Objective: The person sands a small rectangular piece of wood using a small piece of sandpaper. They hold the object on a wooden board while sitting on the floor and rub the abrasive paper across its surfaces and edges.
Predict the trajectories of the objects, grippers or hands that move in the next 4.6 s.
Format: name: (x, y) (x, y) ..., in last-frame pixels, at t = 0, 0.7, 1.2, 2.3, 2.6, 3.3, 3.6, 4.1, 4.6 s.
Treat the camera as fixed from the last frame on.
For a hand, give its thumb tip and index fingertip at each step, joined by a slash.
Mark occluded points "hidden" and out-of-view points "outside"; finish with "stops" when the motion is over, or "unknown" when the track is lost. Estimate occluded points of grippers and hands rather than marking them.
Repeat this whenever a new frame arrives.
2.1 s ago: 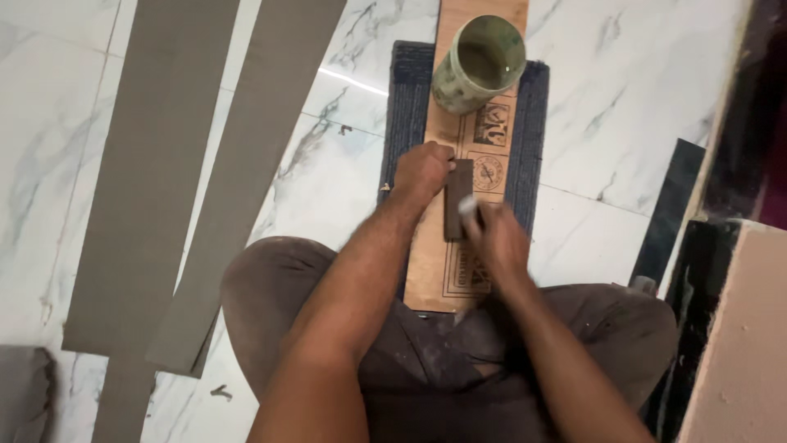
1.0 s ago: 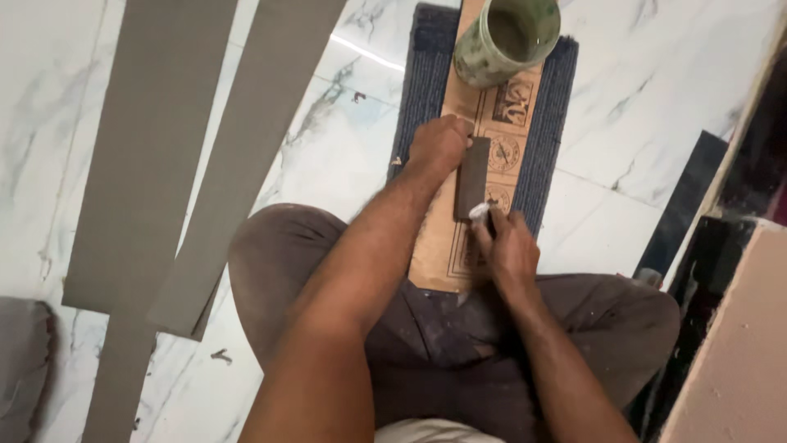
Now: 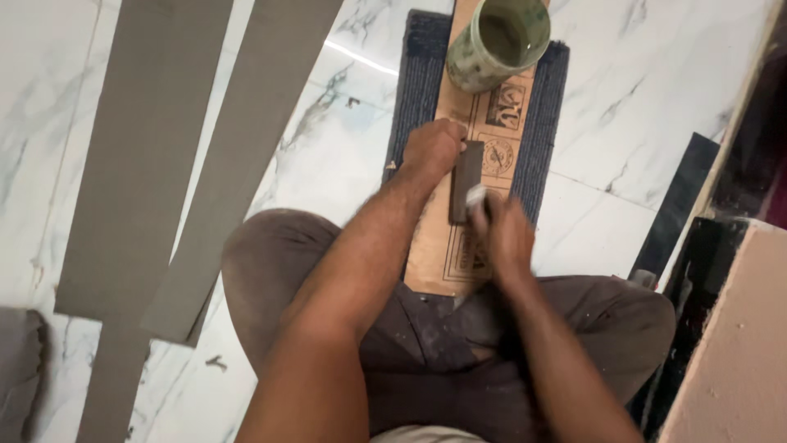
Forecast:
small flat metal blade: (480, 203) (481, 174) (482, 181) (526, 140) (532, 36) (531, 129) (492, 196) (489, 195) (487, 170)
right hand: (474, 207)/(488, 194) (475, 180)/(490, 169) (476, 187)/(492, 173) (510, 152)/(528, 129) (536, 36)/(543, 10) (546, 137)/(549, 120) (502, 201)/(504, 190) (480, 204)/(497, 181) (479, 179)/(497, 163)

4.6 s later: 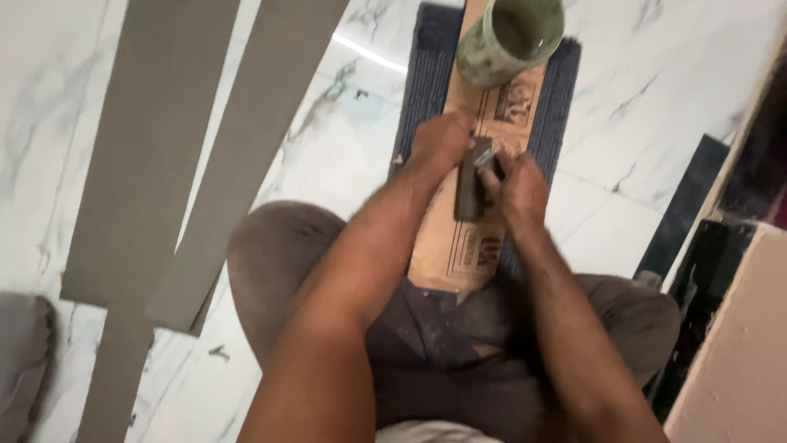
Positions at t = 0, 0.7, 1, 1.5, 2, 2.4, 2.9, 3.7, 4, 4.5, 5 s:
small flat metal blade: (489, 164) (484, 213) (488, 162) (486, 162) (486, 173) (488, 149) (488, 147) (482, 191) (483, 202) (482, 207) (481, 211)
right hand: (482, 173)/(499, 155) (477, 219)/(493, 201) (480, 170)/(499, 154) (479, 170)/(495, 155) (479, 178)/(495, 167) (481, 160)/(495, 152) (480, 153)/(495, 145) (478, 194)/(493, 184) (476, 207)/(493, 193) stops

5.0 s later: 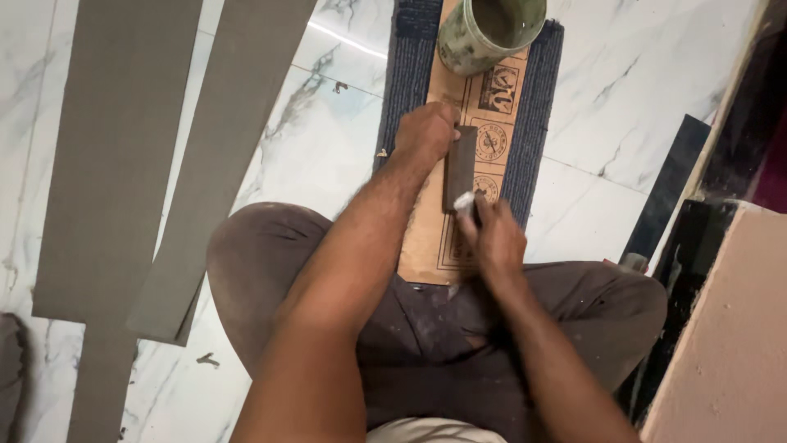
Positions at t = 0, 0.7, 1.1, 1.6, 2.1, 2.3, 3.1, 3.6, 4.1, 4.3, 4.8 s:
small flat metal blade: (470, 208) (476, 147) (468, 181) (470, 178) (547, 69) (510, 21) (531, 98) (475, 177) (470, 208) (474, 149) (475, 139)
left hand: (453, 132)/(451, 129) (454, 131)/(454, 126) (451, 126)/(449, 123) (453, 125)/(451, 118) (440, 110)/(441, 113) (451, 121)/(442, 118) (438, 117)/(437, 120) (446, 128)/(447, 121) (451, 119)/(446, 114) stops
right hand: (463, 206)/(479, 193) (468, 156)/(489, 142) (462, 186)/(477, 175) (463, 182)/(478, 168) (562, 82)/(573, 53) (525, 14)/outside (553, 109)/(557, 90) (471, 190)/(484, 163) (464, 213)/(478, 191) (469, 161)/(484, 144) (467, 153)/(480, 141)

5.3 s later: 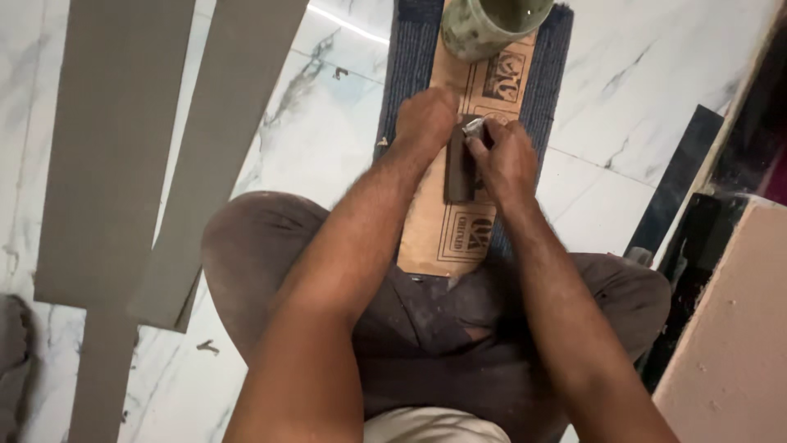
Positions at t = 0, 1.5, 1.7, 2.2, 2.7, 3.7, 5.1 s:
small flat metal blade: (480, 132) (475, 136) (475, 205) (477, 200) (469, 195) (470, 180) (532, 164)
left hand: (455, 117)/(446, 116) (458, 114)/(447, 110) (458, 116)/(448, 113) (455, 110)/(451, 112) (451, 114)/(443, 112) (452, 109)/(449, 110) (533, 144)/(508, 156)
right hand: (471, 147)/(486, 132) (472, 147)/(485, 139) (467, 211)/(483, 190) (468, 211)/(487, 190) (463, 203)/(478, 184) (466, 185)/(478, 169) (521, 176)/(554, 148)

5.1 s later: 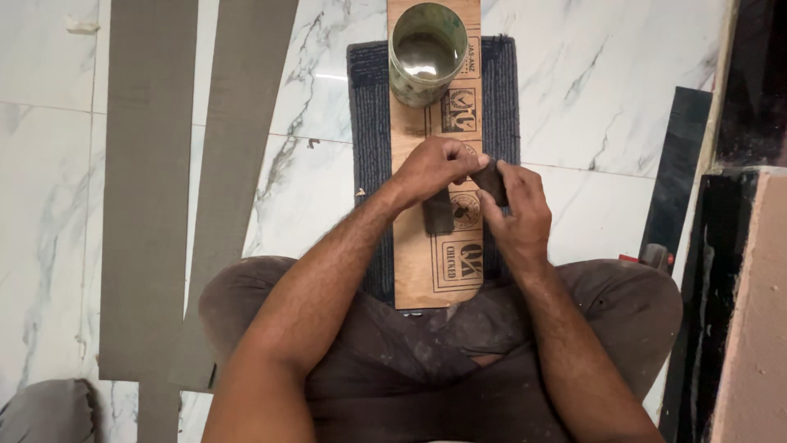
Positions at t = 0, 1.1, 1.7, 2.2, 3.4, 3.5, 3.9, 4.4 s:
small flat metal blade: (489, 180) (509, 178) (510, 177) (513, 179) (483, 92) (464, 157) (455, 193) (450, 198)
left hand: (484, 160)/(470, 175) (506, 176)/(522, 152) (501, 153)/(495, 163) (495, 149)/(498, 160) (414, 142)/(416, 140) (419, 145)/(421, 142) (421, 145)/(418, 141) (428, 150)/(422, 136)
right hand: (480, 193)/(502, 161) (534, 178)/(500, 175) (534, 178)/(501, 171) (538, 178)/(506, 172) (495, 95)/(493, 80) (481, 157)/(484, 146) (449, 210)/(461, 180) (448, 207)/(458, 188)

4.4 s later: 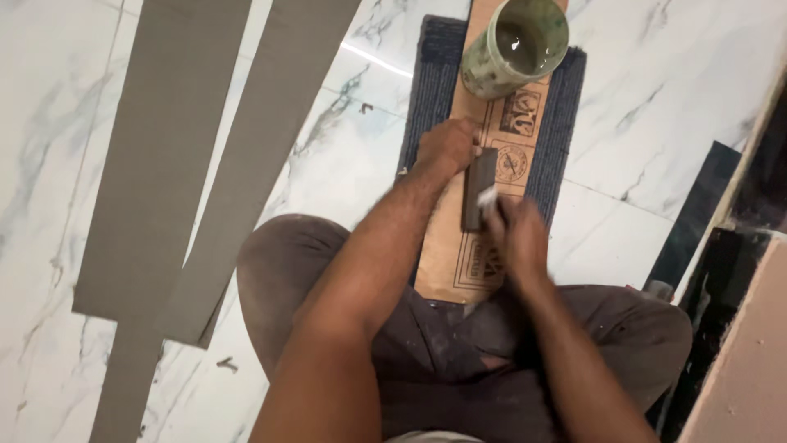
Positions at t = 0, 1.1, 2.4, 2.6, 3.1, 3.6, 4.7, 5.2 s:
small flat metal blade: (492, 203) (499, 168) (498, 170) (493, 198) (492, 210) (491, 221) (498, 189) (502, 172)
right hand: (488, 212)/(501, 195) (490, 180)/(506, 161) (493, 180)/(509, 168) (489, 203)/(502, 188) (486, 217)/(501, 199) (484, 223)/(500, 207) (492, 192)/(508, 179) (496, 179)/(511, 174)

